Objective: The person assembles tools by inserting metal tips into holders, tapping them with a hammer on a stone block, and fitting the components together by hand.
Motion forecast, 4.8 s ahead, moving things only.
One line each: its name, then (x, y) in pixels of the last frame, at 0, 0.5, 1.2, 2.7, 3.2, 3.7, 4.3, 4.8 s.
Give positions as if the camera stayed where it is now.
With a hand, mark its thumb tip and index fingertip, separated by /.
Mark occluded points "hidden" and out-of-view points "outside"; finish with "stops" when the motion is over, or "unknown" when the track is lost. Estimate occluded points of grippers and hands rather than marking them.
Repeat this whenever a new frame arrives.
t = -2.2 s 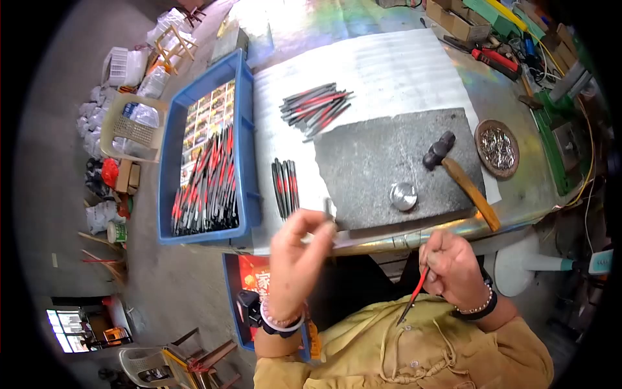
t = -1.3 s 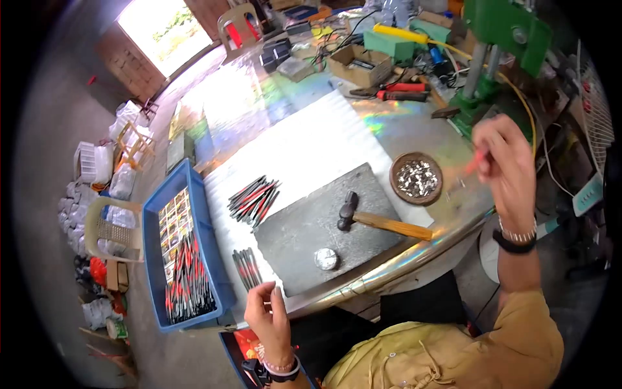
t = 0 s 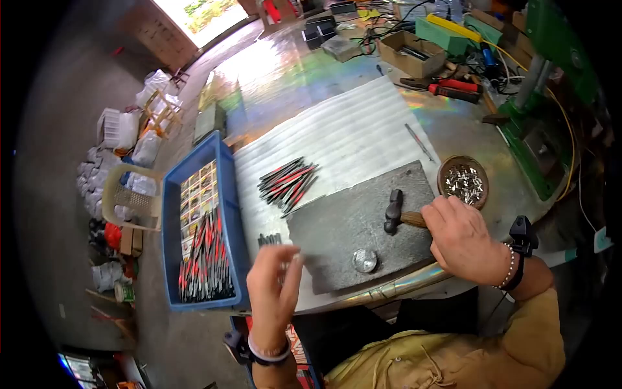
ball-peen hammer with wooden handle: (408, 217) (417, 226) (420, 226) (494, 152) (446, 259) (417, 277) (409, 291) (413, 291)
red and black tool holder: hidden hidden (293, 198) (333, 281) (337, 300) (350, 305) (346, 301) (349, 306)
left hand: (297, 260)/(294, 254) (289, 202)/(287, 199) (289, 205)/(282, 204) (345, 285)/(343, 281) (359, 308)/(357, 303) (363, 314)/(368, 307) (357, 314)/(364, 304) (361, 316)/(365, 307)
right hand: (440, 236)/(435, 222) (444, 241)/(442, 222) (443, 238)/(442, 222) (491, 170)/(491, 172) (445, 280)/(447, 284) (403, 305)/(400, 305) (389, 323)/(386, 319) (391, 322)/(391, 321)

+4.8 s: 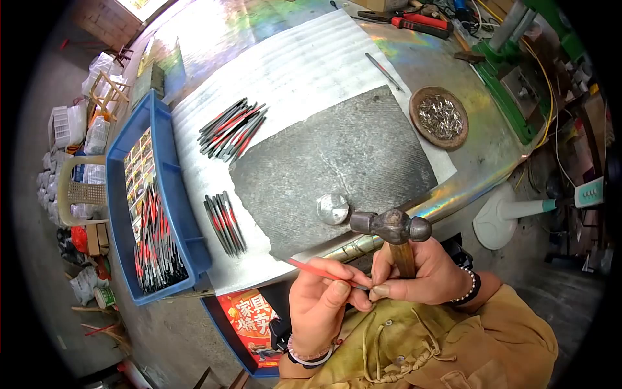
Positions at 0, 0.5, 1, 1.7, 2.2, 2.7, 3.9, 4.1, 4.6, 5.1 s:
ball-peen hammer with wooden handle: (399, 244) (396, 247) (348, 199) (374, 170) (376, 169) (374, 172) (336, 257) (433, 206) (420, 255) (406, 252)
red and black tool holder: (323, 273) (320, 279) (265, 258) (290, 219) (308, 236) (292, 220) (335, 229) (343, 231) (341, 233) (340, 227)
left hand: (341, 286)/(344, 272) (341, 292)/(343, 280) (286, 262)/(290, 250) (318, 215)/(321, 208) (330, 218)/(326, 211) (318, 213)/(320, 208) (340, 243)/(339, 221) (327, 235)/(335, 218) stops
right hand: (382, 289)/(381, 287) (382, 294)/(374, 286) (361, 226)/(351, 185) (377, 199)/(366, 183) (379, 199)/(368, 183) (379, 201)/(369, 188) (347, 272)/(335, 246) (422, 276)/(406, 207) (441, 296)/(415, 232) (440, 297)/(417, 239)

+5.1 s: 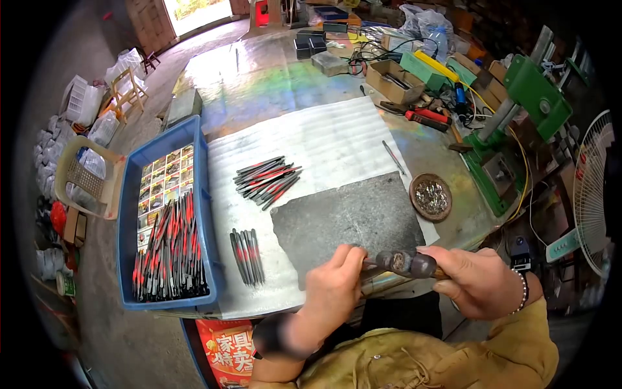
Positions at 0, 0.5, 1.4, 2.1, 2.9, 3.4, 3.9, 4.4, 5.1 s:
ball-peen hammer with wooden handle: (416, 265) (507, 266) (388, 221) (433, 231) (393, 224) (388, 223) (389, 224) (391, 224) (397, 215)
red and black tool holder: (367, 261) (346, 263) (303, 265) (318, 276) (309, 276) (296, 247) (310, 241) stops
left hand: (355, 265)/(365, 257) (355, 265)/(365, 257) (317, 268)/(331, 271) (327, 274)/(335, 279) (324, 275)/(327, 270) (310, 264)/(303, 253) (282, 236)/(277, 232) (265, 203)/(263, 198) (254, 200)/(249, 201)
right hand: (435, 291)/(425, 252) (477, 293)/(467, 264) (408, 249)/(401, 232) (454, 330)/(451, 326) (412, 234)/(411, 216) (413, 239)/(405, 219) (414, 239)/(407, 220) (414, 237)/(408, 221) (420, 234)/(408, 212)

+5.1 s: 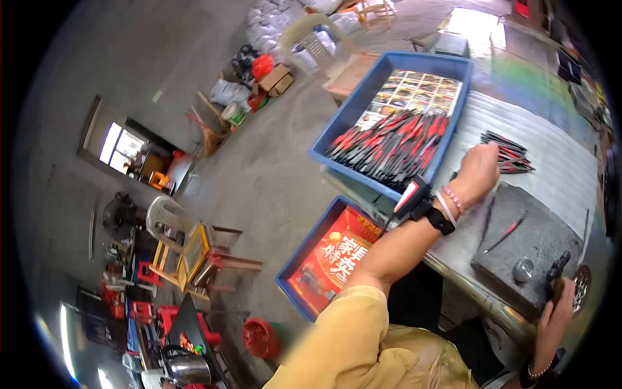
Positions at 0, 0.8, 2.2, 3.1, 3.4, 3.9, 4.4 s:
ball-peen hammer with wooden handle: (558, 276) hidden hidden (541, 318) (536, 315) (532, 316) (530, 318)
red and black tool holder: hidden (495, 250) (503, 289) (518, 289) (512, 287) stops
left hand: (491, 163)/(488, 160) (487, 248)/(491, 242) (507, 293)/(515, 289) (516, 304)/(519, 306) (511, 304)/(513, 306) stops

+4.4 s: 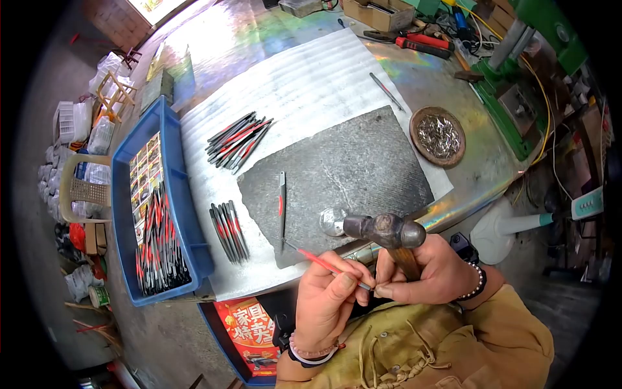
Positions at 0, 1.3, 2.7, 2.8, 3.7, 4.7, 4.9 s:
ball-peen hammer with wooden handle: (398, 248) (413, 223) (404, 185) (403, 185) (404, 186) (408, 189) (390, 214)
red and black tool holder: (328, 266) (336, 313) (297, 235) (298, 235) (298, 235) (342, 251) (356, 254)
left hand: (346, 279)/(351, 273) (370, 298)/(374, 282) (327, 227)/(327, 223) (326, 227)/(328, 223) (326, 225)/(329, 223) (338, 236)/(346, 224) (339, 247)/(351, 225)
right hand: (385, 291)/(380, 281) (392, 279)/(397, 264) (399, 214)/(394, 202) (399, 215)/(394, 203) (399, 217)/(395, 202) (397, 226)/(392, 208) (377, 273)/(374, 232)

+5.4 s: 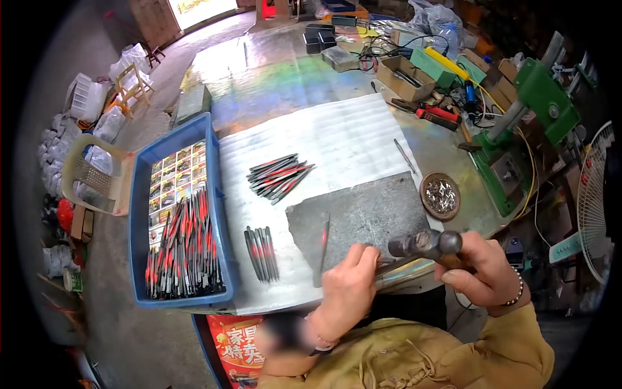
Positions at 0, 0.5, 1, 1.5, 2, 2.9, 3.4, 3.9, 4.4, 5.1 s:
ball-peen hammer with wooden handle: (437, 251) (424, 270) (529, 302) (417, 274) (409, 217) (404, 224) (411, 236) stops
red and black tool holder: (404, 156) (404, 156) (404, 156) (404, 156) (404, 156) (404, 156) (404, 156) (405, 155) (471, 223) (436, 308)
red and black tool holder: (383, 266) (378, 263) (362, 262) (344, 261) (324, 259) (346, 273) (361, 300) (370, 300) (391, 300) (426, 297)
left hand: (370, 264)/(376, 257) (367, 265)/(378, 256) (369, 265)/(379, 256) (370, 265)/(380, 256) (337, 263)/(353, 266) (363, 285)/(373, 284) (372, 306)/(374, 304) (379, 306)/(383, 298) (394, 299)/(400, 300) (430, 305)/(429, 297)
right hand: (441, 281)/(436, 246) (444, 292)/(435, 255) (453, 301)/(440, 268) (453, 294)/(438, 258) (425, 237)/(422, 214) (416, 244)/(411, 223) (435, 151)/(437, 146) (414, 158)/(412, 150) (479, 215)/(471, 212) (442, 300)/(443, 292)

